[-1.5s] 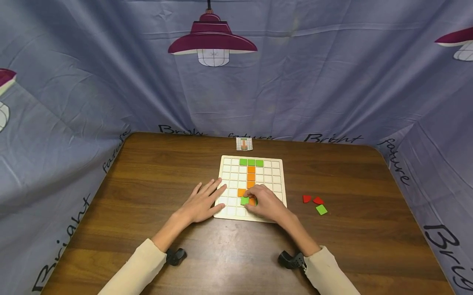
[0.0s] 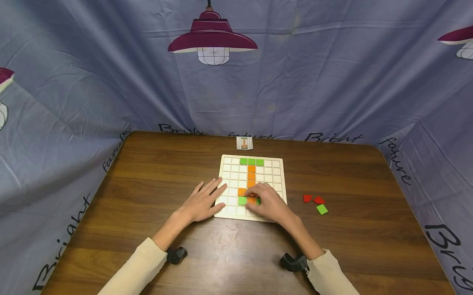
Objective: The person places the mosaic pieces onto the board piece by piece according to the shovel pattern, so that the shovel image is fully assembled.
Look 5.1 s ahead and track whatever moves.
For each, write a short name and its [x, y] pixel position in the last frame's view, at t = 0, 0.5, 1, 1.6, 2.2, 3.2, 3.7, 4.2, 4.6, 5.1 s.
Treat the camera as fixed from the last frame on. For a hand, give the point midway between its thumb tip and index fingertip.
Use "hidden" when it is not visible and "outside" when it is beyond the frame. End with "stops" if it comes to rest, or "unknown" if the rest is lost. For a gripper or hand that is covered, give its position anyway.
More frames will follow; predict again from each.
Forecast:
green square tile: [322, 209] [322, 209] [322, 209] [322, 209] [322, 210] [268, 206] [254, 209] stops
right hand: [251, 202] [296, 196] [319, 200] [324, 201] [328, 213] [275, 209] [260, 211] stops

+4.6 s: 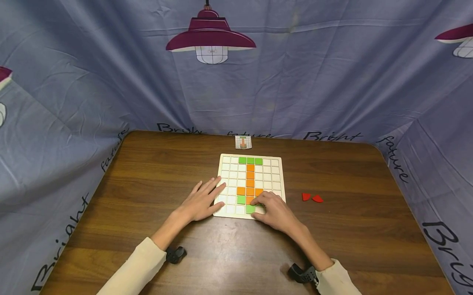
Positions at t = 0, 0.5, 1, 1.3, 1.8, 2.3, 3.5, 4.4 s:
red quarter-circle tile: [317, 199] [317, 199] [317, 199] [317, 199] [317, 199] [317, 199] [299, 201] [261, 209]
right hand: [256, 211] [256, 211] [281, 203] [310, 200] [329, 204] [326, 202] [303, 203] [265, 211]

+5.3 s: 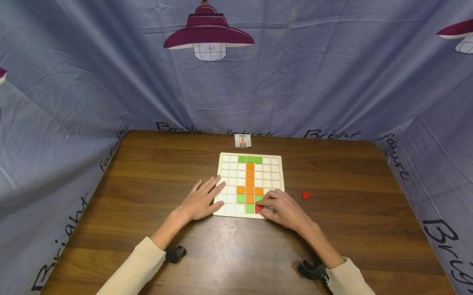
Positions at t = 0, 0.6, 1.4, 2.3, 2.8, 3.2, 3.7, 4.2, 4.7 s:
red quarter-circle tile: [305, 195] [306, 195] [306, 194] [305, 194] [303, 193] [303, 194] [301, 193] [271, 197] [249, 202]
right hand: [263, 209] [285, 199] [314, 197] [310, 195] [309, 193] [309, 196] [306, 196] [276, 200] [254, 205]

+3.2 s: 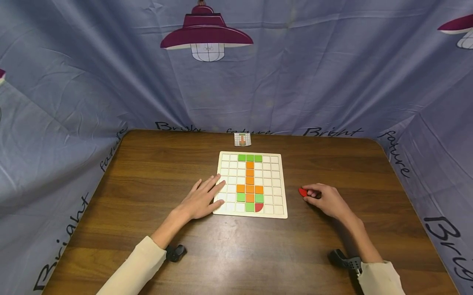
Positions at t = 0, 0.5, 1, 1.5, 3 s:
red quarter-circle tile: [303, 193] [300, 192] [270, 197] [249, 202] [240, 207]
right hand: [309, 194] [305, 195] [275, 200] [253, 204] [245, 209]

